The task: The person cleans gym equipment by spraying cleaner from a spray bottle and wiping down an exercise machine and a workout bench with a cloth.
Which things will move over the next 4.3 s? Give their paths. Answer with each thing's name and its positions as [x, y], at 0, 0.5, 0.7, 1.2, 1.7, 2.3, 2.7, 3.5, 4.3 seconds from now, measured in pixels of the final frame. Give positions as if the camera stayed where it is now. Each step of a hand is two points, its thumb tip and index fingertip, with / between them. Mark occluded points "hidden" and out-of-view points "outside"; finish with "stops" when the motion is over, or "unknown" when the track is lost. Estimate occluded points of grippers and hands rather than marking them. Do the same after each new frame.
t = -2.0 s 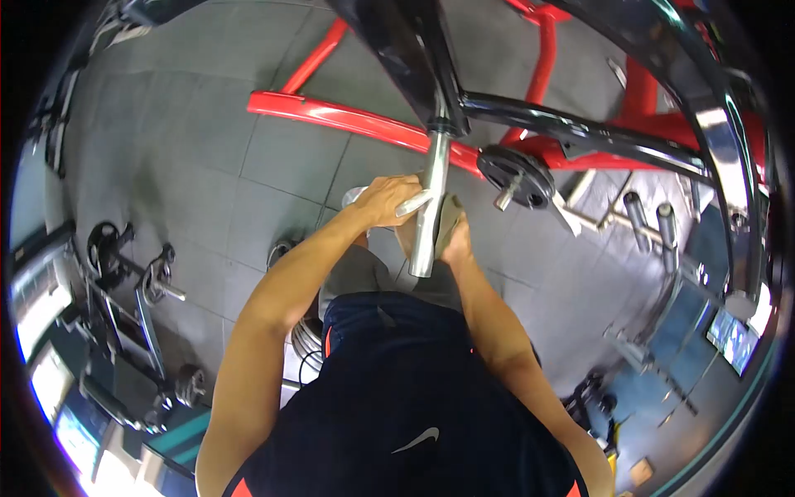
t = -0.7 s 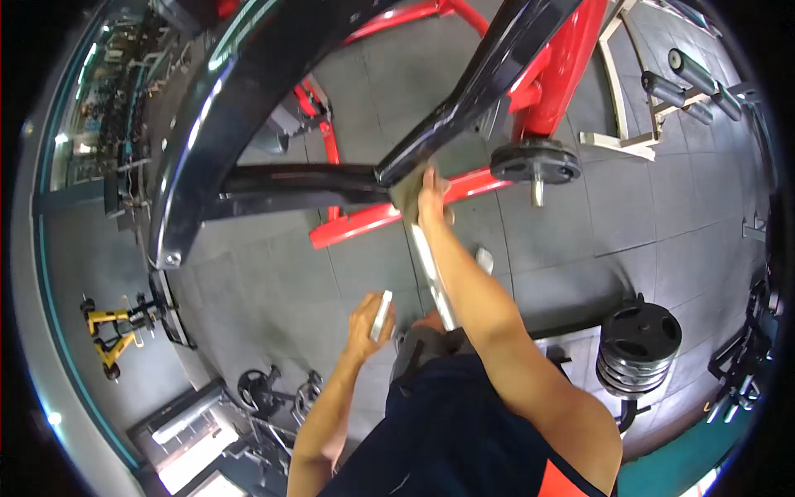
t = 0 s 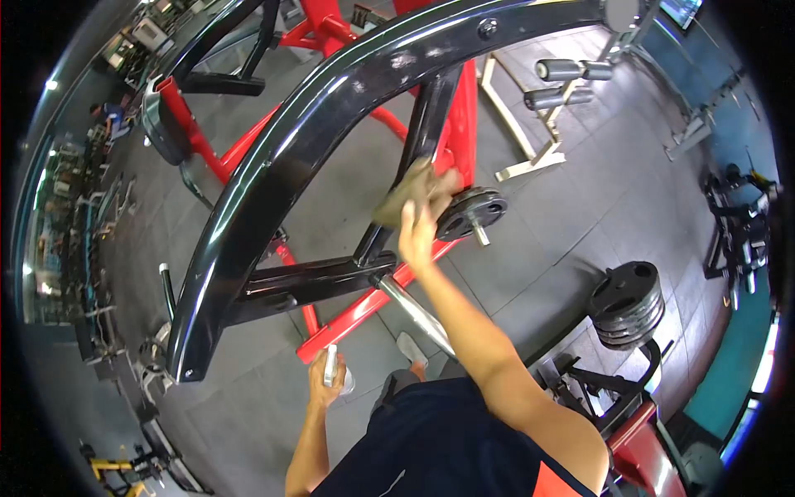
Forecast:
clear spray bottle with white nozzle: [335, 370] [342, 364] [371, 350] [458, 306] [494, 248] [629, 132] [639, 105] [609, 83] [620, 74]
olive-brown cleaning cloth: [416, 194] [423, 162] [449, 224] [554, 164] [509, 114] [701, 154] [692, 107] [599, 45] [605, 72]
left hand: [342, 361]/[339, 359] [350, 353]/[348, 351] [376, 338]/[374, 335] [462, 292]/[459, 289] [501, 234]/[497, 233] [638, 139]/[633, 136] [641, 100]/[638, 99] [611, 79]/[608, 81] [622, 70]/[610, 72]
right hand: [412, 201]/[422, 183] [435, 168]/[440, 157] [471, 213]/[453, 212] [561, 162]/[550, 159] [518, 102]/[500, 104] [713, 148]/[705, 143] [700, 99]/[691, 92] [599, 31]/[592, 41] [612, 73]/[605, 74]

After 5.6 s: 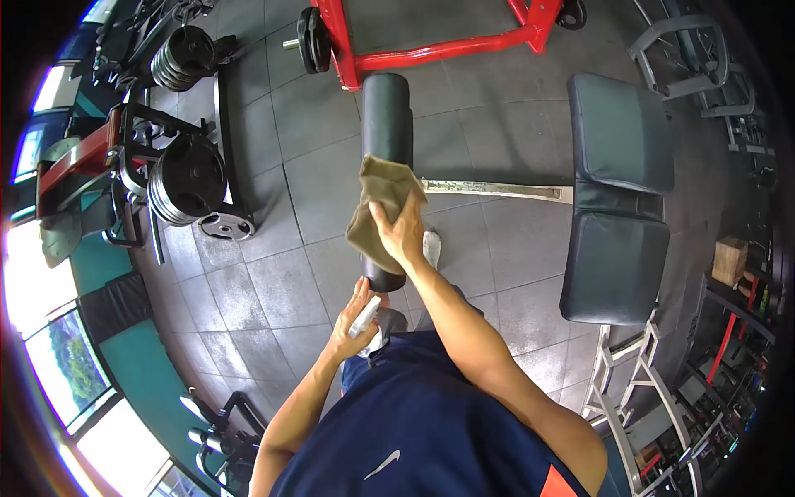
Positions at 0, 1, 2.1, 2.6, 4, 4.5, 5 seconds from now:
clear spray bottle with white nozzle: [365, 323] [326, 211] [340, 201] [340, 196] [313, 276] [377, 306] [382, 287]
olive-brown cleaning cloth: [385, 209] [390, 195] [413, 140] [395, 93] [446, 217] [470, 309] [442, 280]
left hand: [371, 324]/[363, 279] [330, 213]/[325, 171] [352, 192]/[359, 168] [356, 186]/[361, 163] [324, 271]/[328, 234] [381, 303]/[381, 294] [382, 268]/[383, 254]
right hand: [369, 212]/[413, 191] [395, 183]/[406, 171] [394, 141]/[397, 139] [406, 74]/[389, 88] [466, 210]/[454, 204] [486, 300]/[481, 287] [457, 280]/[445, 277]

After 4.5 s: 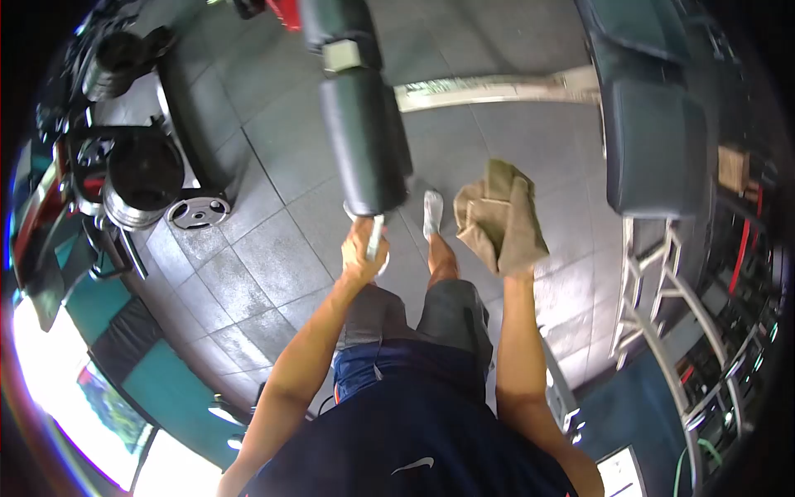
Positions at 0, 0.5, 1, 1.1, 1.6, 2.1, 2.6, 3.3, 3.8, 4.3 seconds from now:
clear spray bottle with white nozzle: [376, 244] [377, 218] [386, 216] [383, 217] [394, 215] [291, 138] [301, 125] [316, 109] [319, 105] [307, 133]
olive-brown cleaning cloth: [501, 219] [453, 190] [403, 126] [411, 155] [380, 103] [448, 148] [422, 67] [375, 47] [369, 28] [457, 0]
left hand: [381, 239]/[378, 227] [371, 193]/[369, 174] [385, 204]/[368, 170] [383, 200]/[366, 169] [388, 200]/[360, 179] [307, 143]/[301, 118] [307, 100]/[302, 80] [317, 110]/[306, 93] [324, 109]/[312, 92] [308, 123]/[304, 101]
right hand: [521, 201]/[508, 187] [474, 185]/[456, 186] [407, 106]/[388, 118] [413, 136]/[399, 139] [384, 100]/[387, 88] [471, 130]/[451, 140] [439, 52]/[426, 71] [366, 32]/[363, 41] [360, 13]/[362, 22] outside

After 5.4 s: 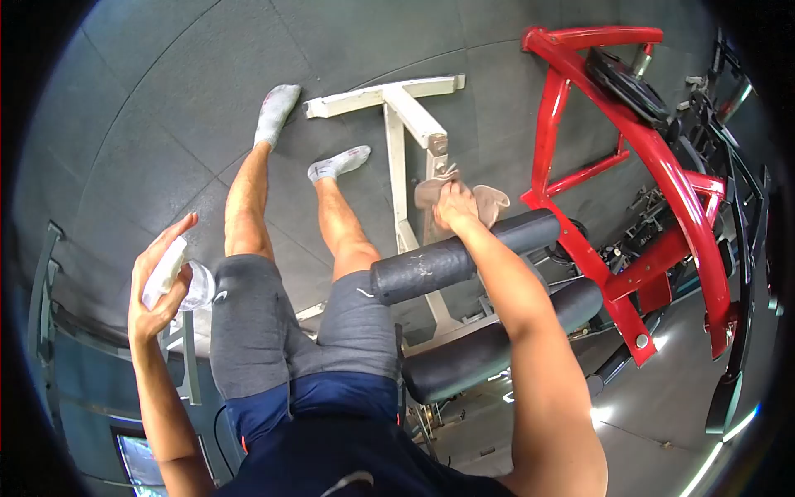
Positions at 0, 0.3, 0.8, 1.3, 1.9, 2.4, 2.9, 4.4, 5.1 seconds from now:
clear spray bottle with white nozzle: [181, 278] [178, 282] [190, 312] [341, 398] [398, 418] [388, 441] [235, 456] [422, 408] [398, 426]
olive-brown cleaning cloth: [461, 199] [458, 211] [539, 337] [415, 383] [467, 262] [464, 230] [510, 339] [425, 403] [452, 394]
left hand: [179, 286]/[189, 221] [175, 283]/[187, 218] [184, 312]/[207, 239] [345, 425]/[370, 408] [393, 404]/[403, 398] [386, 434]/[395, 427] [240, 450]/[242, 445] [429, 405]/[429, 401] [412, 416]/[408, 416]
right hand: [439, 202]/[451, 189] [448, 217]/[457, 205] [552, 355]/[544, 351] [451, 371]/[439, 356] [477, 272]/[458, 252] [475, 236]/[458, 222] [516, 348]/[516, 330] [418, 402]/[427, 402] [445, 395]/[458, 392]

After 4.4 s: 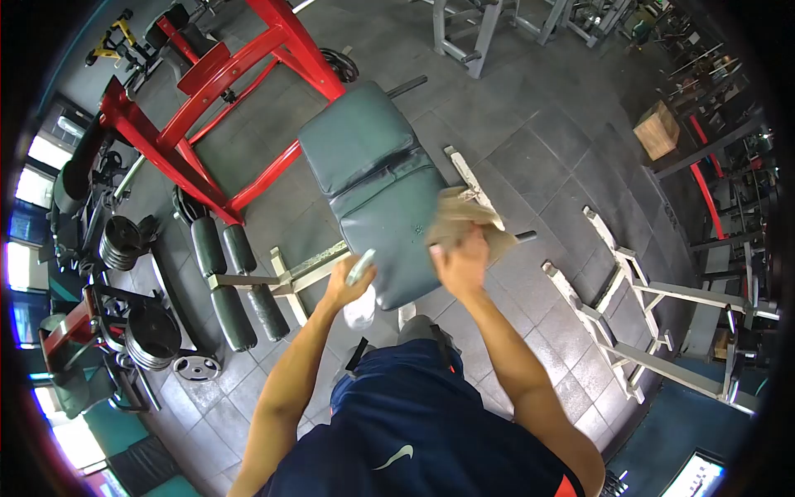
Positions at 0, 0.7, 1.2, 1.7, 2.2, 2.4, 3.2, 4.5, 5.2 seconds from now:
clear spray bottle with white nozzle: [360, 292] [306, 356] [298, 325] [266, 294] [268, 289] [284, 287] [354, 203] [291, 221] [269, 325]
olive-brown cleaning cloth: [466, 224] [407, 198] [409, 186] [378, 237] [403, 163] [395, 216] [415, 210] [396, 220] [378, 219]
left hand: [373, 272]/[367, 272] [303, 336]/[301, 342] [303, 310]/[302, 310] [277, 288]/[276, 287] [278, 290]/[280, 283] [300, 282]/[304, 275] [371, 200]/[382, 185] [302, 228]/[312, 206] [271, 315]/[260, 290]
right hand: [445, 249]/[458, 224] [395, 221]/[399, 189] [383, 204]/[395, 172] [401, 223]/[394, 223] [367, 189]/[402, 174] [402, 233]/[424, 223] [433, 163]/[434, 161] [389, 216]/[399, 182] [343, 225]/[349, 210]

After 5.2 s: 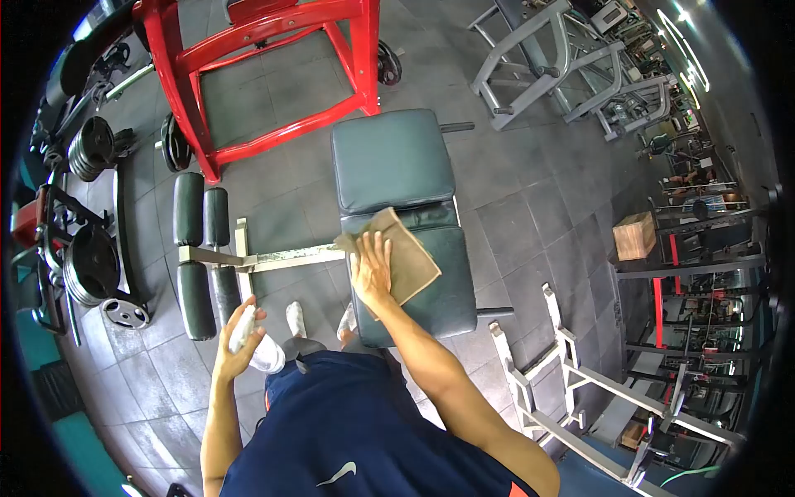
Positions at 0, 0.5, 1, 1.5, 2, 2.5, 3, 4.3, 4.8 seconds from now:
clear spray bottle with white nozzle: [256, 343] [248, 327] [222, 336] [193, 352] [207, 347] [244, 336] [266, 356] [258, 460] [257, 463]
olive-brown cleaning cloth: [391, 260] [512, 243] [390, 256] [398, 239] [421, 238] [495, 194] [380, 233] [358, 263] [465, 390]
left hand: [261, 333]/[252, 299] [257, 319]/[254, 286] [234, 333]/[237, 316] [201, 347]/[202, 320] [214, 341]/[216, 318] [251, 327]/[253, 305] [273, 347]/[270, 327] [261, 452]/[254, 434] [262, 457]/[259, 444]
right hand: [355, 253]/[363, 237] [505, 259]/[506, 227] [357, 248]/[370, 230] [376, 235]/[389, 231] [375, 230]/[381, 237] [500, 184]/[493, 191] [339, 233]/[346, 239] [332, 292]/[342, 289] [487, 373]/[478, 369]

